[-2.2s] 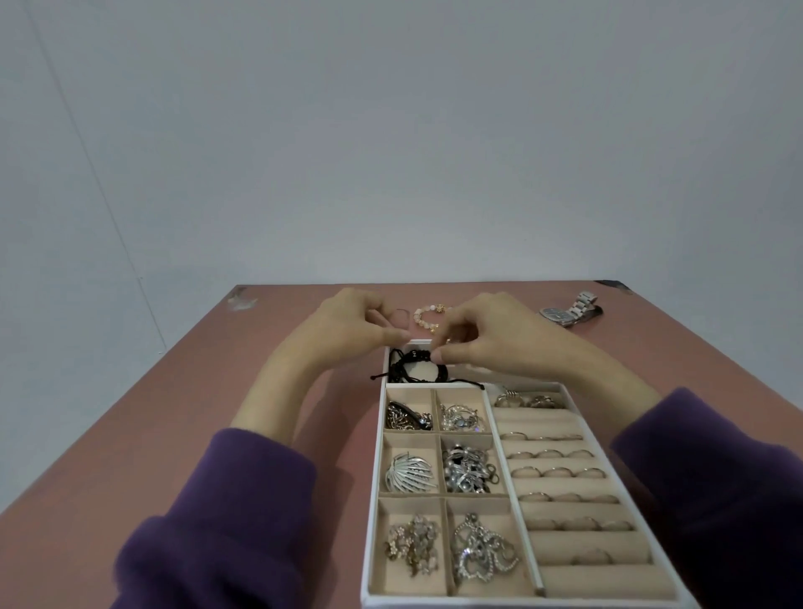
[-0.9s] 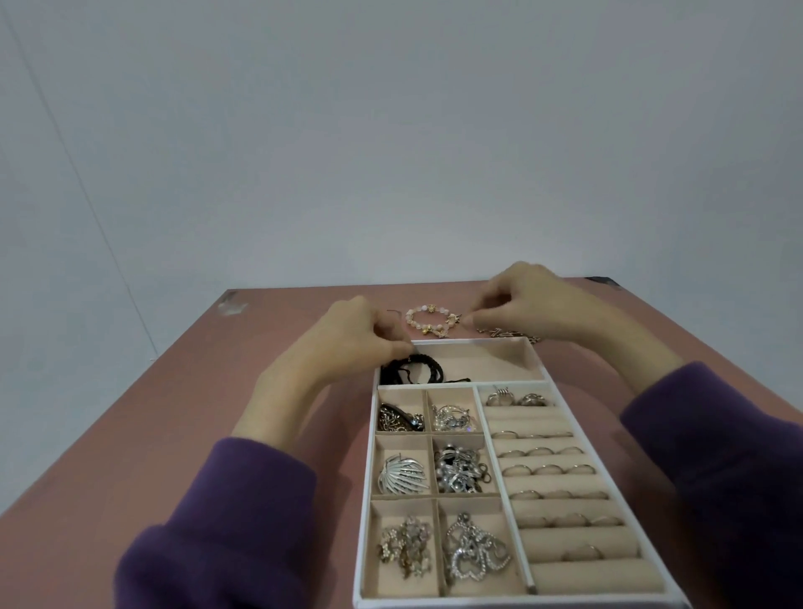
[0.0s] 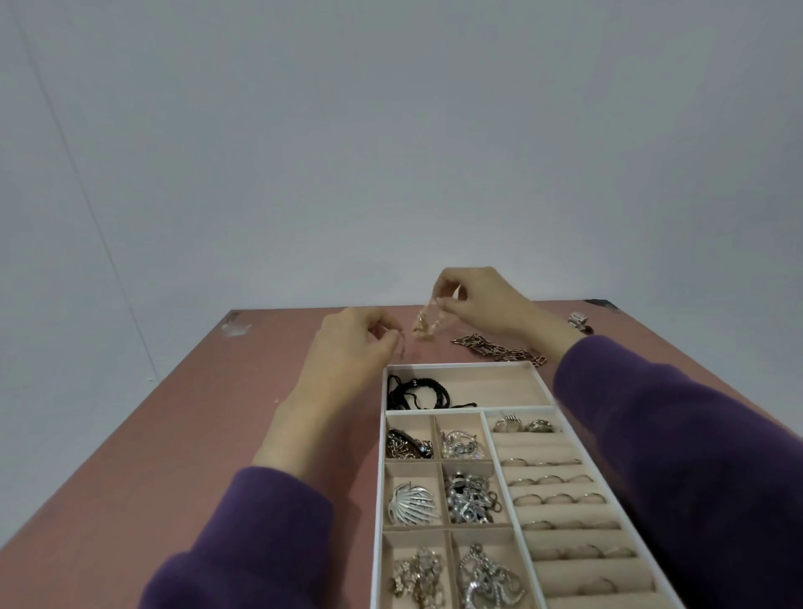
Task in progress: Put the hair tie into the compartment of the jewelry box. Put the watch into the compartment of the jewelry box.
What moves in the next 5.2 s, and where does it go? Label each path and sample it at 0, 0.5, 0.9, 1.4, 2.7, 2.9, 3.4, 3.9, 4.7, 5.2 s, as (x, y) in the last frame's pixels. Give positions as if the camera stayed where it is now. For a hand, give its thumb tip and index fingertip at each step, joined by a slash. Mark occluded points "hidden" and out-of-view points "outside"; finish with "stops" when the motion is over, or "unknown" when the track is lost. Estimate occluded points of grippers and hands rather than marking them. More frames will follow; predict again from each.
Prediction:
pale beaded bracelet: (430, 320) (437, 351) (428, 385) (428, 392) stops
silver link chain: (497, 350) (497, 350) (497, 350) (497, 350) (496, 349) (501, 343) (524, 314) (531, 222) (584, 158) (539, 271)
left hand: (393, 330)/(407, 334) (385, 323)/(397, 319) (385, 325)/(397, 322) (396, 332)/(404, 331) (417, 334)/(427, 330) (416, 334)/(426, 329) (424, 320)/(435, 314) (498, 286)/(487, 260) (494, 205)/(505, 215) (473, 296)/(491, 300)
right hand: (441, 299)/(434, 302) (447, 320)/(441, 322) (449, 371)/(446, 371) (445, 376)/(454, 386) (526, 344)/(529, 347) (517, 331)/(532, 335) (521, 250)/(522, 268) (544, 114)/(537, 125) (627, 9)/(621, 20) (563, 165)/(558, 179)

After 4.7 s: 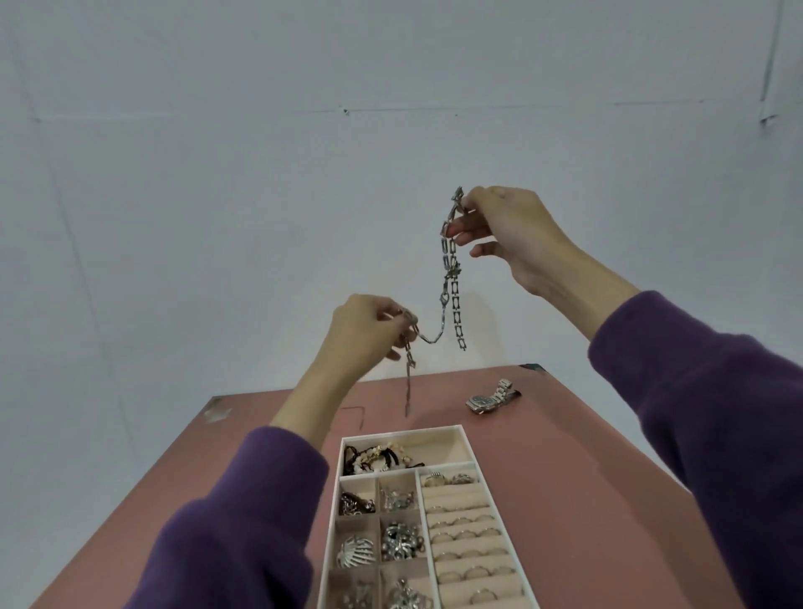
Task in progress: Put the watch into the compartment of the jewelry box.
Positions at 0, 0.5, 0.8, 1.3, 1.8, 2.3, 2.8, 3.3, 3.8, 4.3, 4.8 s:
silver link chain: (443, 295) (431, 363) (424, 378) (411, 413) (409, 447) (410, 457) stops
silver metal wristwatch: (493, 398) (493, 398) (493, 398) (493, 398) (493, 398) (493, 398) (482, 404) (468, 366) (387, 400) (361, 400) (370, 398)
left hand: (406, 315)/(415, 321) (402, 378)/(414, 381) (410, 420)/(418, 423) (402, 456)/(410, 440) (353, 410)/(361, 400) (353, 418)/(363, 412) (355, 415)/(364, 407) (360, 410)/(368, 401) (387, 410)/(388, 390) (339, 384)/(335, 359) (341, 383)/(345, 364)
right hand: (466, 202)/(461, 210) (447, 288)/(443, 298) (433, 306)/(429, 315) (420, 348)/(416, 358) (409, 410)/(409, 424) (410, 443)/(417, 446) (497, 410)/(456, 390) (466, 367)/(456, 348) (395, 375)/(385, 359) (378, 402)/(361, 406) (382, 397)/(387, 415)

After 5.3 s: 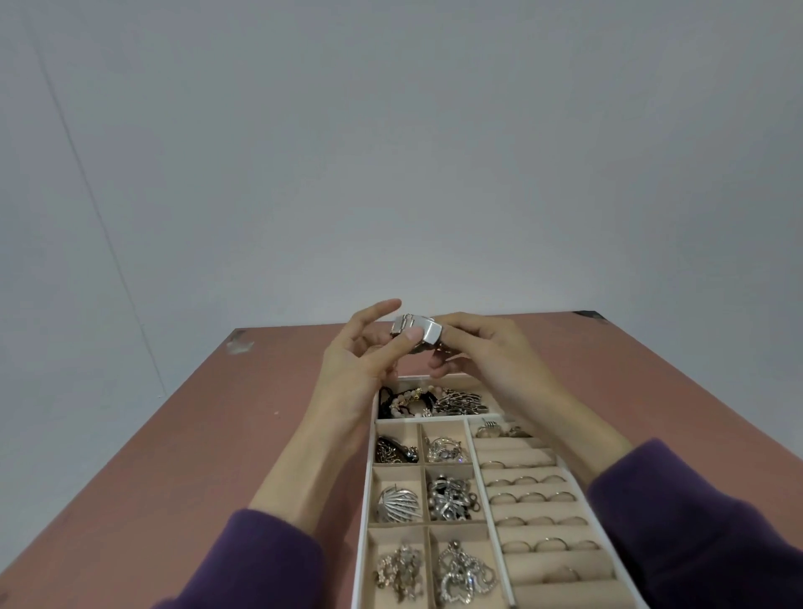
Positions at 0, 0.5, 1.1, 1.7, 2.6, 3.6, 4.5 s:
silver metal wristwatch: (418, 333) (420, 336) (425, 331) (447, 346) (509, 394) (376, 392) (376, 392)
white jewelry box: (474, 491) (474, 491) (474, 491) (474, 491) (474, 491) (425, 406) (460, 442)
left hand: (422, 331)/(409, 299) (420, 329)/(406, 299) (409, 321)/(406, 319) (421, 354)/(426, 325) (459, 387)/(473, 378) (321, 390)/(319, 400) (343, 390)/(333, 410)
right hand: (433, 331)/(412, 330) (429, 331)/(415, 337) (427, 340)/(417, 339) (463, 364)/(470, 333) (496, 389)/(510, 409) (545, 336)/(551, 374) (555, 403)/(558, 397)

